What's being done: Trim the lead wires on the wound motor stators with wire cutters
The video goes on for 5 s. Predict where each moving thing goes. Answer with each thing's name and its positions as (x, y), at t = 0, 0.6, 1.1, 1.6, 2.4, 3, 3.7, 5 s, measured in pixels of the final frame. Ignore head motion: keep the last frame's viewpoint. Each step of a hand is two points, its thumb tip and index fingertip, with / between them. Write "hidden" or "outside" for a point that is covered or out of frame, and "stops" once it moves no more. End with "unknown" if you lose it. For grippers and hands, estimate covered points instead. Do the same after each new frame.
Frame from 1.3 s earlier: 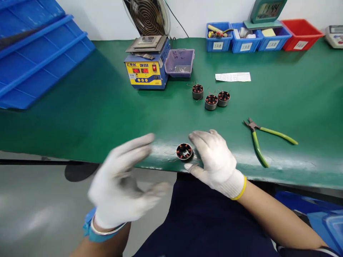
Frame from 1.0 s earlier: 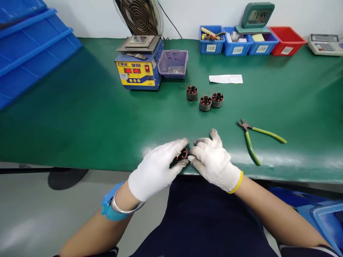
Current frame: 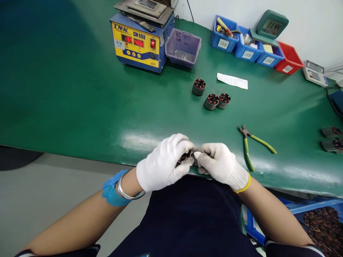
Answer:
copper-wound motor stator: (186, 156) (186, 153) (187, 156) (187, 157) (200, 190) (201, 201) (199, 182) (194, 172)
left hand: (189, 159)/(192, 153) (189, 160)/(192, 156) (189, 160)/(192, 156) (181, 155)/(181, 126) (189, 170)/(192, 168) (200, 222)/(208, 206) (209, 195)/(201, 164) (203, 159)/(200, 163)
right hand: (195, 154)/(198, 164) (209, 159)/(199, 156) (192, 159)/(191, 165) (195, 160)/(194, 168) (215, 192)/(213, 199) (221, 200)/(214, 204) (214, 190)/(216, 173) (209, 174)/(203, 166)

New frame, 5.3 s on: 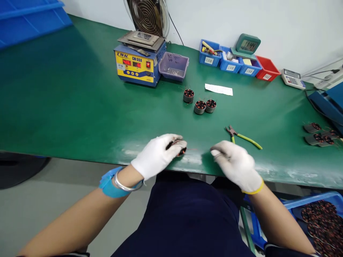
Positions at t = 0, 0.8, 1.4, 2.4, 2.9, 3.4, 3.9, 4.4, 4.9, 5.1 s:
copper-wound motor stator: (178, 148) (169, 135) (169, 133) (170, 133) (168, 135) (240, 143) (305, 131) stops
copper-wound motor stator: (188, 96) (188, 96) (188, 96) (188, 96) (188, 96) (188, 96) (188, 96) (179, 133) (186, 149) (187, 151)
green-handled wire cutters: (238, 138) (232, 141) (226, 136) (191, 150) (243, 138) stops
left hand: (184, 140)/(183, 140) (174, 134)/(175, 135) (174, 133)/(178, 135) (175, 133)/(177, 135) (131, 99)/(145, 99) (160, 114)/(160, 103) (193, 110)/(186, 79) (189, 138)/(182, 109) (183, 151)/(184, 151) (173, 133)/(172, 135)
right hand: (216, 150)/(212, 151) (237, 156)/(241, 145) (231, 141)/(233, 134) (187, 158)/(188, 154) (174, 149)/(179, 131) (248, 147)/(249, 137) (201, 160)/(199, 147) (230, 153)/(238, 141) (180, 158)/(188, 146) (184, 159)/(189, 144)

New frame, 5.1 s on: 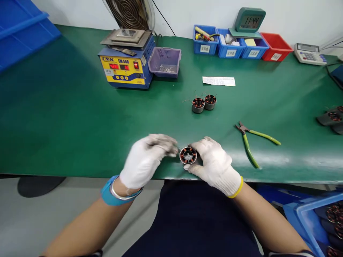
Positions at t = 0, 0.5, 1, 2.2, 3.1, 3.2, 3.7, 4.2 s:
left hand: (166, 142)/(166, 144) (191, 166)/(180, 129) (190, 161)/(181, 134) (190, 157)/(186, 138) (189, 159)/(189, 140) (189, 159)/(191, 145) (191, 160)/(188, 139) (193, 160)/(190, 148)
right hand: (186, 166)/(189, 149) (195, 161)/(191, 157) (204, 157)/(200, 156) (194, 154)/(194, 150) (203, 153)/(202, 156) (202, 150)/(202, 152) (193, 161)/(192, 148) (200, 156)/(200, 157)

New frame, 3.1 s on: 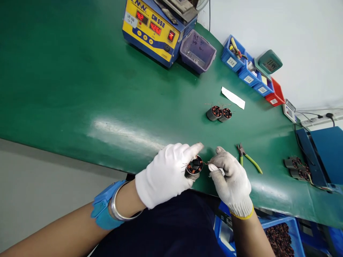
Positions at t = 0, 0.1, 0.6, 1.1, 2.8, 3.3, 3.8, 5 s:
copper-wound motor stator: (194, 167) (194, 168) (193, 166) (192, 166) (205, 163) (199, 168) (200, 166) (209, 214)
left hand: (194, 167)/(201, 147) (195, 167)/(200, 153) (197, 169)/(200, 146) (198, 170)/(197, 156) (204, 168)/(205, 160) (200, 170)/(203, 168) (201, 172)/(203, 168) (201, 223)/(200, 208)
right hand: (212, 166)/(210, 169) (212, 162)/(210, 165) (202, 172)/(206, 158) (207, 168)/(207, 169) (206, 166)/(204, 162) (212, 165)/(206, 169) (204, 168)/(205, 176) (227, 215)/(215, 224)

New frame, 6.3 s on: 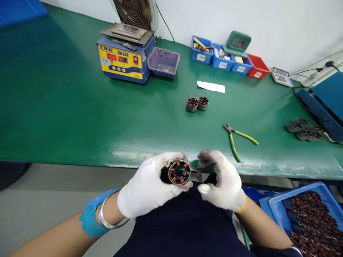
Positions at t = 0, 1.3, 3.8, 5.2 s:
copper-wound motor stator: (179, 173) (162, 138) hidden hidden
copper-wound motor stator: (192, 104) (192, 104) (190, 105) (171, 151)
green-handled wire cutters: (236, 136) (231, 131) (194, 145) (212, 136)
left hand: (189, 181)/(184, 160) (171, 137)/(171, 138) (196, 112)/(190, 87) (179, 155)/(177, 141)
right hand: (199, 185)/(200, 158) (235, 137)/(236, 130) (194, 170)/(199, 142) (181, 151)/(177, 151)

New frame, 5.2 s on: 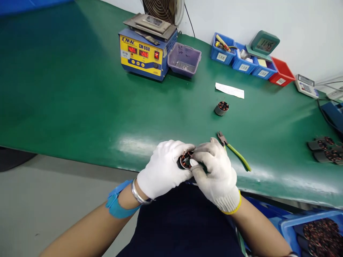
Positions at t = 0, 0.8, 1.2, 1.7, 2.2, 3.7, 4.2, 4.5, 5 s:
copper-wound motor stator: (185, 160) (185, 161) (187, 163) (188, 164) (188, 165) (192, 167) stops
left hand: (193, 165)/(192, 149) (187, 163)/(192, 134) (192, 164)/(195, 141) (193, 166)/(194, 137) (193, 171)/(192, 155) (154, 161)/(162, 145) (152, 154)/(153, 158) (194, 176)/(192, 147) (191, 168)/(195, 164)
right hand: (198, 164)/(194, 163) (196, 159)/(190, 157) (203, 154)/(203, 157) (201, 164)/(202, 165) (201, 173)/(203, 167) (199, 169)/(196, 166) (201, 169)/(198, 167) (201, 170)/(199, 168) (222, 162)/(215, 162)

